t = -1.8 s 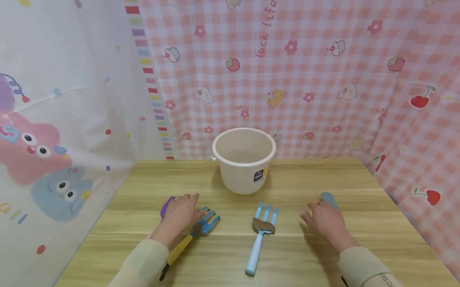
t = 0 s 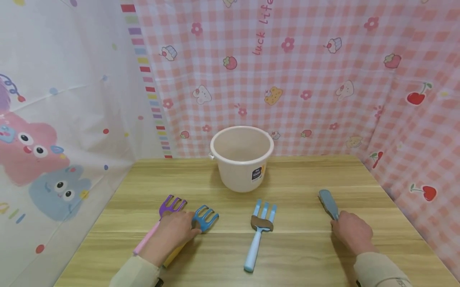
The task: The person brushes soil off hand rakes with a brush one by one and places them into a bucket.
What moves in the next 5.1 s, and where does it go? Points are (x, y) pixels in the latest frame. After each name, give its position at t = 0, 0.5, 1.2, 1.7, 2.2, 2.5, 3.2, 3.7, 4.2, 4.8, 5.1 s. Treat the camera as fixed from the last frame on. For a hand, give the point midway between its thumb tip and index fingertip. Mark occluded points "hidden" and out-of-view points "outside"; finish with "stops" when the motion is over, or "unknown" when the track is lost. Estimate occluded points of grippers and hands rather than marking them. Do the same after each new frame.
blue hand rake with yellow handle: (191, 234) (191, 232) (191, 233) (191, 232) (192, 228) (194, 226) (199, 222) (206, 218) (213, 218) (218, 221) (220, 221)
gray-blue cleaning brush: (336, 214) (337, 213) (337, 211) (332, 211) (327, 209) (324, 210) (316, 213) (304, 212) (294, 211) (268, 214) (252, 216)
left hand: (196, 224) (193, 228) (189, 238) (187, 237) (188, 231) (190, 229) (196, 224) (204, 221) (210, 220) (215, 224) (217, 223)
right hand: (331, 219) (333, 220) (330, 216) (325, 216) (321, 216) (318, 216) (314, 218) (307, 214) (298, 213) (274, 215) (260, 218)

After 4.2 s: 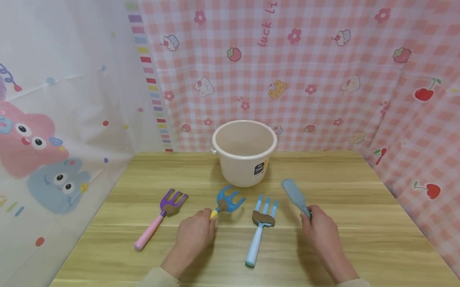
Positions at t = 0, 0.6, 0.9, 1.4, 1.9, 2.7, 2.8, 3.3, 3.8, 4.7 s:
blue hand rake with yellow handle: (214, 213) (220, 216) (222, 216) (223, 216) (225, 222) stops
gray-blue cleaning brush: (305, 209) (281, 210) (265, 212) (252, 215) (252, 216) (255, 211) (254, 212) (255, 213) (260, 207) (260, 209)
left hand: (212, 215) (216, 218) (219, 218) (218, 219) (221, 222) (219, 225) (218, 224) (220, 225) (218, 223) (222, 220)
right hand: (300, 209) (276, 211) (263, 214) (250, 219) (252, 220) (252, 216) (251, 218) (254, 218) (256, 212) (257, 213)

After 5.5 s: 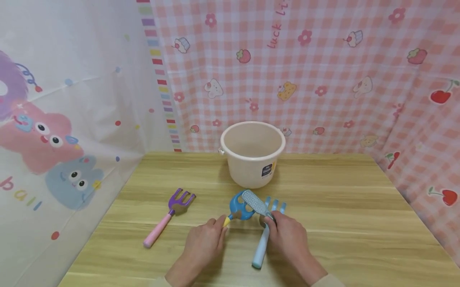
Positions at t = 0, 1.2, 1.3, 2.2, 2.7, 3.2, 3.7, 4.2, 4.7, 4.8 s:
gray-blue cleaning brush: (267, 213) (257, 219) (258, 219) (261, 213) (259, 216) (266, 212) (261, 217) (266, 214) (260, 218) (261, 218)
right hand: (265, 218) (256, 222) (256, 220) (260, 219) (257, 219) (263, 217) (259, 220) (264, 220) (258, 220) (259, 221)

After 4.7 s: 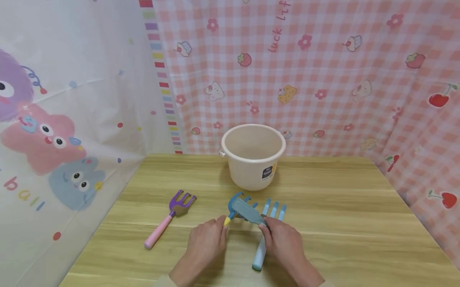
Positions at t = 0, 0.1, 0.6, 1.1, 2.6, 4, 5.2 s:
gray-blue cleaning brush: (260, 220) (261, 220) (263, 216) (266, 213) (272, 216) (259, 223) (258, 223)
right hand: (258, 222) (259, 223) (262, 223) (263, 220) (270, 219) (256, 224) (257, 224)

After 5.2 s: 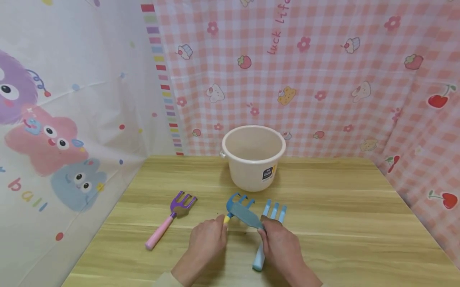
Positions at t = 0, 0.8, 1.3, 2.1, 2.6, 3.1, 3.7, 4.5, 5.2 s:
gray-blue cleaning brush: (259, 224) (262, 221) (265, 218) (266, 218) (272, 217) (259, 225) (273, 218) (267, 219) (257, 223)
right hand: (257, 224) (261, 223) (262, 224) (263, 220) (269, 220) (259, 227) (269, 220) (264, 222) (256, 223)

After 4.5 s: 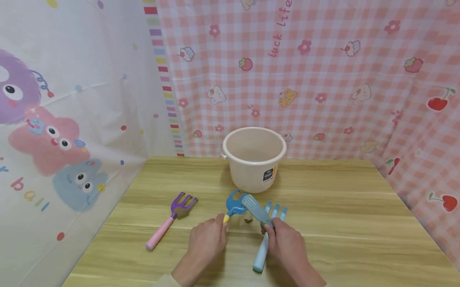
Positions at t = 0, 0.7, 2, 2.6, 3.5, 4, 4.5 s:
blue hand rake with yellow handle: (226, 218) (230, 218) (232, 219) (232, 218) (233, 223) (235, 225) (231, 222)
gray-blue cleaning brush: (267, 220) (258, 224) (260, 221) (261, 221) (263, 220) stops
left hand: (224, 219) (228, 215) (232, 219) (232, 219) (231, 224) stops

